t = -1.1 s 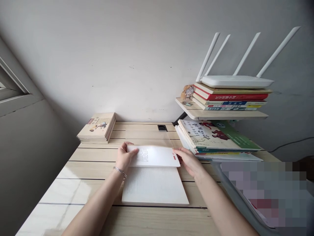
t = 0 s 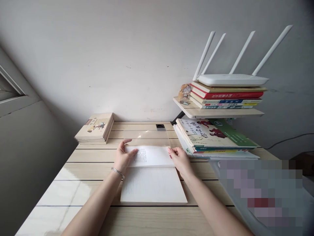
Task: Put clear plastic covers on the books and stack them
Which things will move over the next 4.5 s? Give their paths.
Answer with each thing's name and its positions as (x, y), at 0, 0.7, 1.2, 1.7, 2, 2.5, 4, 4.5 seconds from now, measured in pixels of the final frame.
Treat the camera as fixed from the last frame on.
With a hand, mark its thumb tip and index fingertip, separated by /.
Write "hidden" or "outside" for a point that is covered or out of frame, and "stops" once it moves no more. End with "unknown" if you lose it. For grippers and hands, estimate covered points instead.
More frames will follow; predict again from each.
left hand: (138, 149)/(131, 141) (138, 149)/(132, 143) (136, 147)/(131, 145) (132, 150)/(128, 154) (132, 148)/(128, 154) (132, 151)/(131, 154) (134, 153)/(132, 154) (133, 149)/(130, 156)

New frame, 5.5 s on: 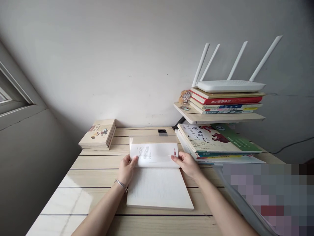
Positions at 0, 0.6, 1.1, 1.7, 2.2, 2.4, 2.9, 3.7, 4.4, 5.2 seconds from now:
left hand: (138, 156)/(137, 160) (140, 158)/(137, 161) (139, 156)/(138, 156) (140, 158)/(139, 155) (137, 156)/(138, 157) (137, 154)/(137, 158) (139, 156)/(138, 157) (138, 155)/(136, 157) (138, 154)/(138, 152) (138, 155)/(136, 152)
right hand: (171, 156)/(176, 161) (173, 162)/(172, 160) (172, 153)/(179, 161) (172, 157)/(170, 157) (173, 155)/(171, 157) (172, 155)/(171, 157) (172, 155)/(170, 154) stops

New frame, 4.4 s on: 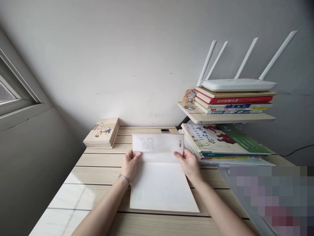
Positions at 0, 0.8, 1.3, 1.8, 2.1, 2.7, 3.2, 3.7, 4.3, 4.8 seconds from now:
tan paperback book: (160, 170) (159, 168) (159, 168) (158, 166) (159, 166) (158, 167) (160, 176) (159, 181) (158, 181) (161, 175)
clear plastic book cover: (158, 144) (156, 143) (156, 144) (155, 142) (156, 144) (156, 145) (158, 159) (159, 180) (158, 181) (161, 175)
left hand: (141, 153)/(141, 151) (140, 154)/(139, 151) (140, 152)/(139, 153) (140, 153)/(138, 157) (140, 153)/(138, 154) (139, 153)/(138, 152) (138, 161)/(140, 160) (123, 192)/(145, 178) (153, 210)/(163, 189) (134, 166)/(141, 158)
right hand: (174, 152)/(175, 152) (174, 154)/(175, 154) (173, 151)/(175, 155) (173, 152)/(178, 158) (174, 153)/(175, 153) (174, 151)/(174, 152) (179, 162)/(179, 161) (201, 189)/(178, 180) (196, 222)/(181, 189) (167, 161)/(169, 162)

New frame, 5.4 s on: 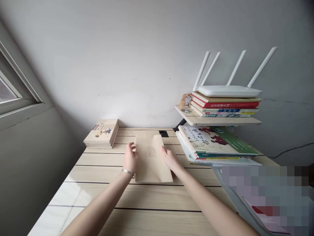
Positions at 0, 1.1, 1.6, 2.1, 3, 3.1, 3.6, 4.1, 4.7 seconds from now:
tan paperback book: (152, 159) (153, 160) (155, 143) (154, 146) (145, 154) stops
clear plastic book cover: (152, 159) (153, 160) (155, 143) (156, 146) (155, 170) stops
left hand: (136, 154)/(134, 145) (142, 144)/(139, 144) (138, 126)/(141, 131) (139, 143)/(143, 146) (130, 135)/(130, 132) (131, 133)/(131, 130) (156, 166)/(160, 157) unknown
right hand: (162, 147)/(162, 157) (158, 146)/(160, 145) (170, 126)/(169, 134) (175, 125)/(167, 129) (161, 166)/(167, 158) (161, 168)/(167, 161) (176, 160)/(180, 153) (171, 162)/(171, 161) (173, 161)/(173, 162)

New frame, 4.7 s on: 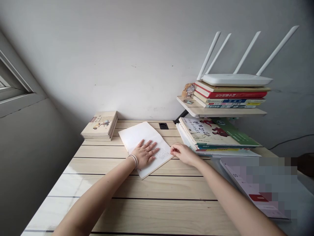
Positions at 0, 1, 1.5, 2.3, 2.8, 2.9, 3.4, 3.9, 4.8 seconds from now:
left hand: (155, 157)/(159, 149) (149, 168)/(155, 164) (138, 172)/(137, 179) (136, 173)/(134, 179) (133, 175)/(142, 164) (133, 177)/(149, 165) (134, 181)/(152, 169) (152, 191)/(154, 168) (149, 191)/(152, 170)
right hand: (172, 152)/(172, 154) (171, 158)/(169, 156) (168, 154)/(169, 158) (168, 155)/(168, 157) (168, 154)/(170, 155) (168, 154)/(170, 155) (168, 153)/(169, 155) (170, 153)/(169, 154) (170, 153)/(168, 145)

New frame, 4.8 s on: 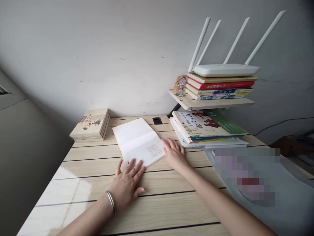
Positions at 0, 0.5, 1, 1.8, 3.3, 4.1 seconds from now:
tan paperback book: (139, 142) (139, 144) (140, 144) (139, 144) (134, 132) (146, 148)
clear plastic book cover: (148, 156) (148, 158) (147, 158) (147, 158) (134, 132) (146, 148)
left hand: (145, 189)/(147, 168) (131, 194)/(137, 174) (132, 195)/(137, 174) (124, 182)/(130, 176) (119, 127)/(122, 124) (132, 149)/(132, 144)
right hand: (165, 149)/(162, 141) (166, 147)/(164, 140) (150, 161)/(148, 148) (164, 140)/(163, 142) unknown

